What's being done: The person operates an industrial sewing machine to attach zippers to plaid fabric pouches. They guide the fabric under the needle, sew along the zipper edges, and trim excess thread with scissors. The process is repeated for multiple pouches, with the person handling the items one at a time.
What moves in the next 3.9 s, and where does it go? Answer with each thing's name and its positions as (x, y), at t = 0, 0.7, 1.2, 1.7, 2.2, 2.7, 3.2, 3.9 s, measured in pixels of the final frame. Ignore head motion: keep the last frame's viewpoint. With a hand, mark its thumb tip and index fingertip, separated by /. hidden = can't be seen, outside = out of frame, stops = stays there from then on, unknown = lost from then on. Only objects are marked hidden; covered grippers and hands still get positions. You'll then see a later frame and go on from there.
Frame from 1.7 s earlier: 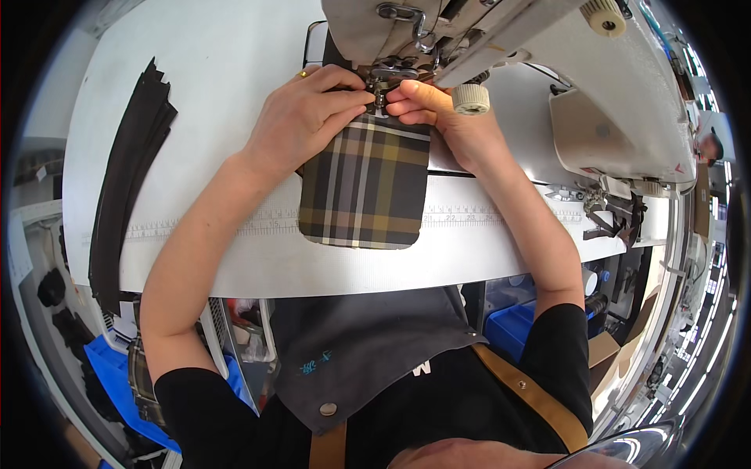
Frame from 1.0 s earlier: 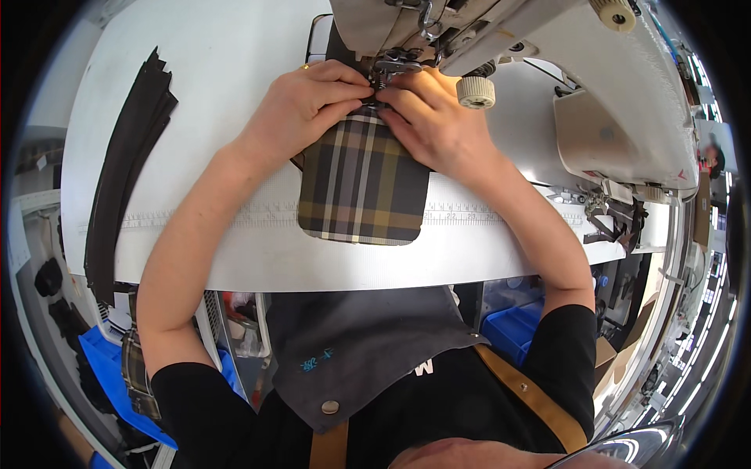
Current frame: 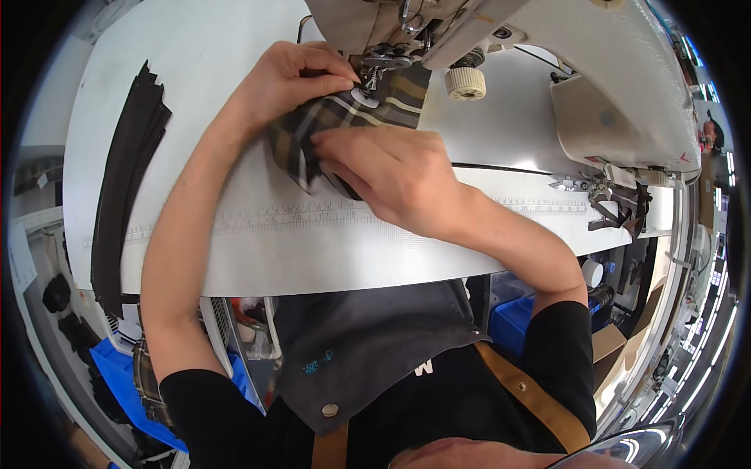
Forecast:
plaid fabric panel with zipper: (358, 123) (364, 149) (363, 148) (366, 155) (365, 157) (366, 144) (364, 138) (344, 127)
left hand: (345, 86)/(350, 82) (350, 84)/(352, 83) (349, 87)/(354, 86) (345, 102)/(356, 93) (343, 105)/(350, 97) (333, 88)/(351, 83) (332, 86)/(350, 81) outside
right hand: (343, 171)/(336, 156) (338, 225)/(313, 137) (339, 226)/(315, 139) (389, 103)/(373, 86) (400, 121)/(372, 102) (407, 101)/(373, 85) (402, 96)/(371, 80) (361, 176)/(361, 136)

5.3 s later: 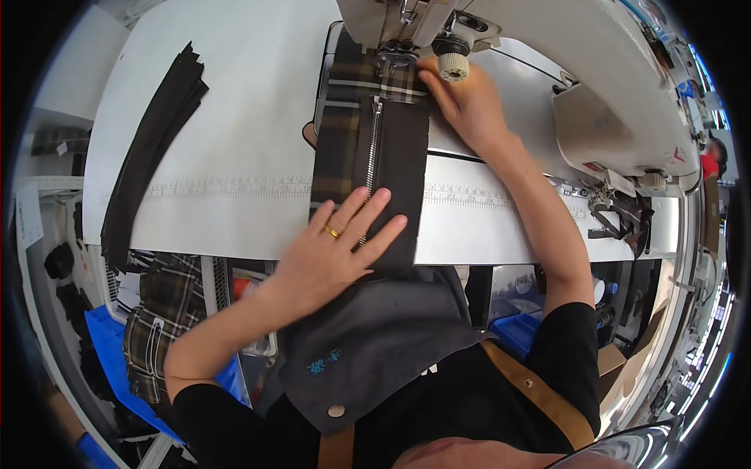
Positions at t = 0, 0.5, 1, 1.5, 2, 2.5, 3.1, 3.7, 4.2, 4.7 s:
plaid fabric panel with zipper: (370, 158) (379, 160) (382, 159) (382, 153) (385, 150) (381, 153) stops
left hand: (365, 271)/(399, 220) (342, 198)/(353, 168) (354, 114)/(384, 93) (361, 94)/(370, 71) (361, 112)/(366, 87) (365, 119)/(370, 93) (368, 125)/(377, 100) (357, 158)/(369, 136) (365, 124)/(375, 102) (368, 118)/(376, 99)
right hand: (423, 79)/(422, 68) (397, 159)/(397, 153) (402, 158)/(402, 147) (411, 137)/(400, 118) (412, 120)/(400, 108) (406, 121)/(396, 105) (408, 133)/(397, 110) (400, 135)/(394, 109) (388, 145)/(384, 110) (395, 146)/(388, 110)

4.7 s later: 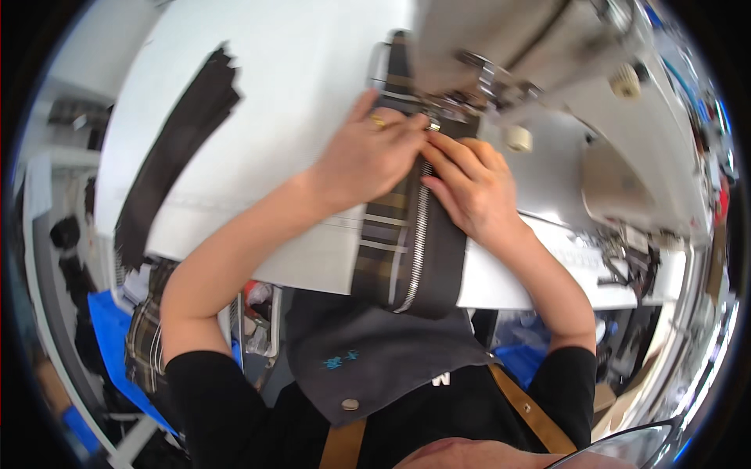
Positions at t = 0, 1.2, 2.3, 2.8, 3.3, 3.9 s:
dark fabric strip: hidden (301, 252) (377, 214) (377, 210) (383, 209) (383, 212)
left hand: (408, 151)/(418, 133) (268, 295)/(305, 259) (389, 150)/(415, 135) (391, 144)/(415, 128) (384, 156)/(424, 140) (387, 159)/(422, 140)

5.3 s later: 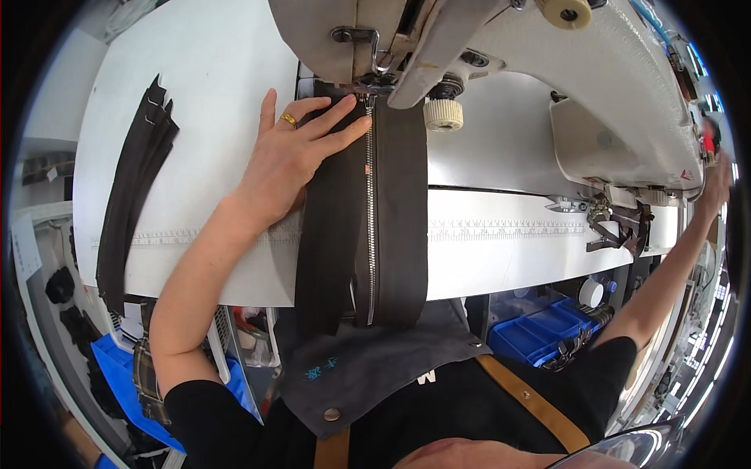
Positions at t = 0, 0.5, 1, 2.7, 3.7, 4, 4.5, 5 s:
left hand: (316, 156)/(365, 122) (314, 150)/(367, 122) (320, 155)/(360, 123) (312, 152)/(364, 121) (327, 157)/(352, 148) (324, 165)/(354, 148) (316, 158)/(355, 149) (311, 134)/(355, 126)
right hand: (722, 161)/(722, 153) (707, 184)/(704, 177) (386, 104)/(373, 87) (391, 90)/(382, 107) (372, 110)/(375, 101) (373, 109)/(378, 101) (375, 109)/(388, 105) (401, 94)/(396, 80)

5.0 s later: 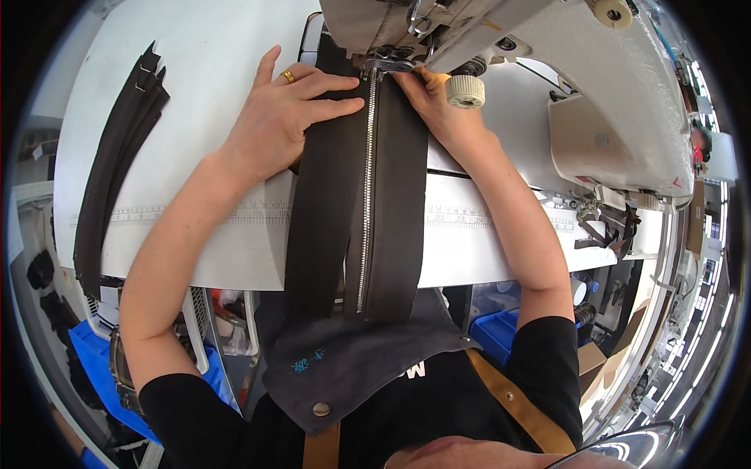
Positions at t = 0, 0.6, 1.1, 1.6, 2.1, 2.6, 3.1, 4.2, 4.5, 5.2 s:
plaid fabric panel with zipper: (366, 176) (365, 178) (364, 190) (368, 189) (368, 195) (367, 203) (367, 192) (369, 186) (368, 184) (366, 175)
dark fabric strip: (325, 188) (325, 188) (302, 197) (320, 193) (316, 196) (333, 209) (337, 193) (337, 189) (337, 184) (336, 160)
left hand: (307, 111)/(355, 105) (306, 108)/(357, 102) (320, 256)/(324, 248) (312, 259)/(338, 240) (306, 257)/(341, 245) (326, 260)/(341, 243) (328, 260)/(350, 245) (354, 142)/(360, 111) (342, 151)/(355, 114) (345, 152)/(360, 107)
right hand: (403, 78)/(398, 64) (412, 113)/(380, 86) (444, 215)/(434, 193) (418, 285)/(379, 271) (387, 270)/(377, 247) (378, 282)/(366, 258) (379, 286)/(360, 260) (384, 295)/(361, 272) (383, 290)/(361, 267) (384, 272)/(364, 243)

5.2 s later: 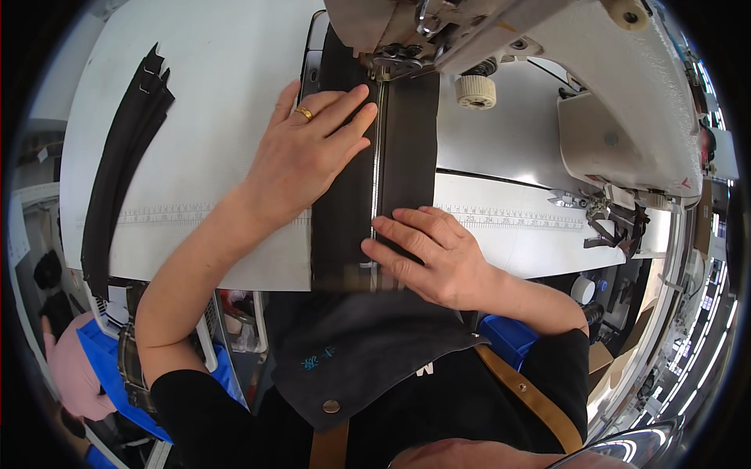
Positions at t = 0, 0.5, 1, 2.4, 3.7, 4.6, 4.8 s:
plaid fabric panel with zipper: (375, 174) (375, 170) (375, 163) (359, 152) (369, 148) stops
dark fabric strip: (345, 158) (346, 117) (345, 77) (351, 58) (339, 47) (344, 53) (342, 52)
left hand: (354, 150)/(370, 105) (362, 149)/(371, 103) (355, 135)/(371, 104) (360, 86)/(361, 78) (356, 82)/(357, 79) (344, 100)/(364, 93) (343, 98)/(363, 92)
right hand: (393, 271)/(374, 242) (400, 213)/(376, 187) (407, 148)/(377, 128) (381, 100)/(392, 91) (342, 200)/(338, 117) (418, 122)/(383, 96) (422, 117)/(381, 95)

